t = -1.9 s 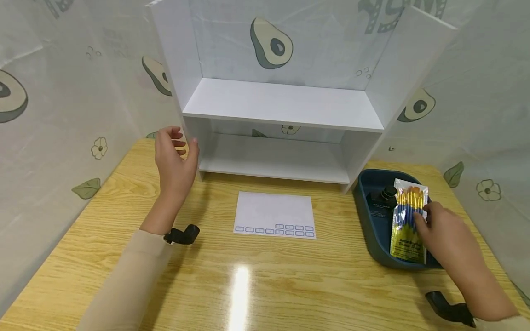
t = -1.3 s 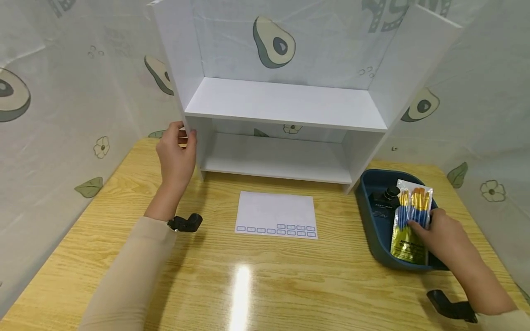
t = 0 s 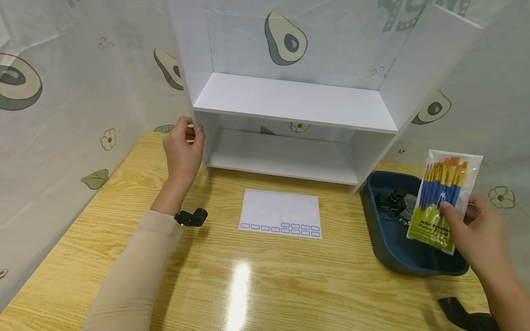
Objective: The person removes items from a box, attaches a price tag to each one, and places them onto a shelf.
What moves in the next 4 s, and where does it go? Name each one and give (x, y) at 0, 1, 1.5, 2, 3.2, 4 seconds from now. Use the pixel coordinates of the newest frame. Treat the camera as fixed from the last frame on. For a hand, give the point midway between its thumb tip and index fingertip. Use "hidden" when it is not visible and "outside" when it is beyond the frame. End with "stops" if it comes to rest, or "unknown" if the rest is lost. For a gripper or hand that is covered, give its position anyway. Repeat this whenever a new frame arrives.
pack of paintbrushes: (442, 200) (329, 231) (318, 236) (313, 242) (306, 246) (303, 249)
white sheet of labels: (281, 213) (281, 213) (281, 213) (281, 213) (270, 209) (273, 188)
left hand: (205, 126) (205, 126) (202, 122) (271, 184) (263, 198) (254, 174)
right hand: (455, 201) (339, 227) (327, 231) (321, 236) (314, 240) (317, 239)

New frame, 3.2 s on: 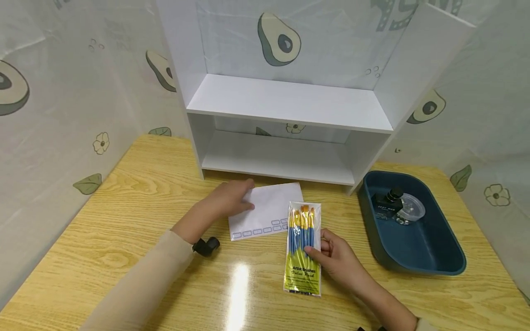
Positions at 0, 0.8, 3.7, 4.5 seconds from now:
white sheet of labels: (267, 211) (268, 190) (281, 188) (286, 175)
left hand: (259, 200) (249, 176) unknown
right hand: (310, 242) (314, 241) (321, 209) (320, 213)

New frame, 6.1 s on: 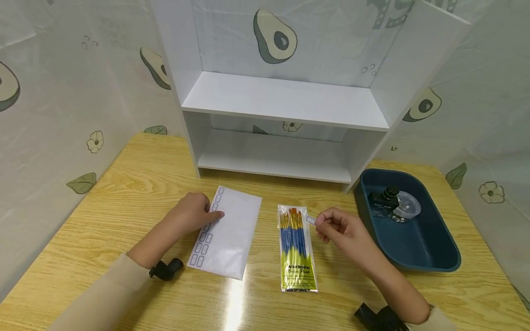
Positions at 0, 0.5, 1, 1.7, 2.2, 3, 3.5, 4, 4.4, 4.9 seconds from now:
pack of paintbrushes: (296, 247) (296, 247) (296, 247) (296, 247) (296, 247) (296, 247) (297, 248) (298, 248) (294, 240) (288, 217)
small blue-bordered price sticker: (311, 221) (307, 227) (301, 232) (296, 233) (294, 233) (294, 234) (295, 233) (293, 233) (294, 225) (287, 202)
left hand: (220, 218) (230, 215) (273, 228) (285, 233) (288, 234) (287, 233) (287, 233) (288, 231) (287, 220) (277, 201)
right hand: (322, 224) (319, 229) (312, 233) (306, 234) (304, 236) (304, 232) (304, 231) (302, 230) (308, 229) (307, 249)

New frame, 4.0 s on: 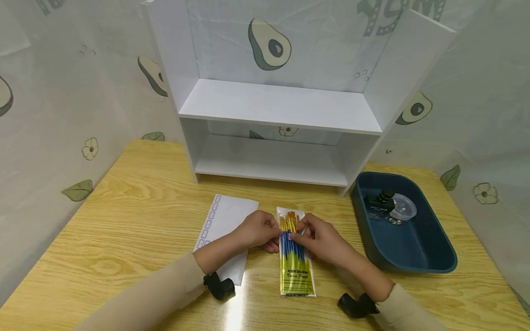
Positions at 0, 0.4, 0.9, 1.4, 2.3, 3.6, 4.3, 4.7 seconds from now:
pack of paintbrushes: (295, 251) (292, 243) (285, 220) (284, 212) (278, 196) (287, 106) (282, 103) (282, 102)
small blue-bordered price sticker: (291, 236) (292, 228) (284, 206) (282, 198) (275, 184) (288, 93) (283, 91) (283, 92)
left hand: (285, 234) (285, 223) (273, 204) (272, 198) (194, 148) stops
right hand: (299, 233) (305, 232) (305, 252) (304, 252) (303, 242) (299, 145) (292, 130) (293, 129)

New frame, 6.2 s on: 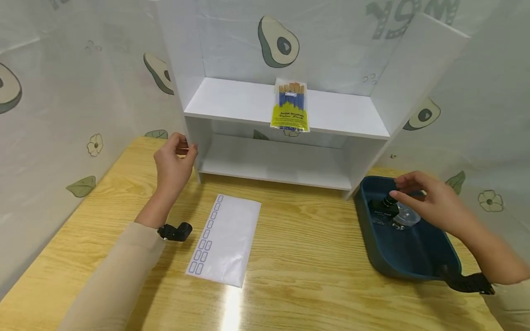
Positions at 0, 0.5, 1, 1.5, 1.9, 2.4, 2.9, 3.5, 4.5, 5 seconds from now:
dark glass ink bottle: (383, 209) (385, 207) (386, 207) (393, 201) (380, 191) (330, 212) (305, 224) (294, 227) stops
left hand: (198, 145) (198, 145) (199, 145) (198, 145) (198, 145) (198, 145) (197, 146) (198, 146) (198, 144) (223, 168)
right hand: (398, 189) (393, 211) (396, 215) (408, 203) (392, 195) (343, 214) (316, 226) (304, 229) (301, 230) (300, 231)

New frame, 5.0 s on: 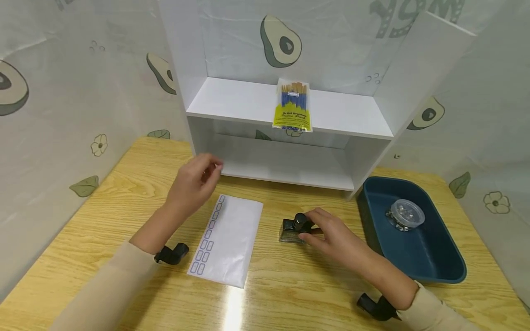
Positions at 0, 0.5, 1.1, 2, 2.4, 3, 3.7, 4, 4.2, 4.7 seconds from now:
white sheet of labels: (227, 239) (228, 240) (226, 249) (280, 192) (286, 172) (282, 160) (275, 158) (266, 152) (264, 152) (259, 156)
left hand: (225, 168) (245, 209) (243, 218) (255, 167) (253, 158) (290, 190) (292, 187) (294, 186) (295, 188) (295, 192)
right hand: (303, 232) (304, 231) (304, 229) (323, 199) (330, 180) (329, 166) (327, 173) (309, 185) (306, 187) (305, 194)

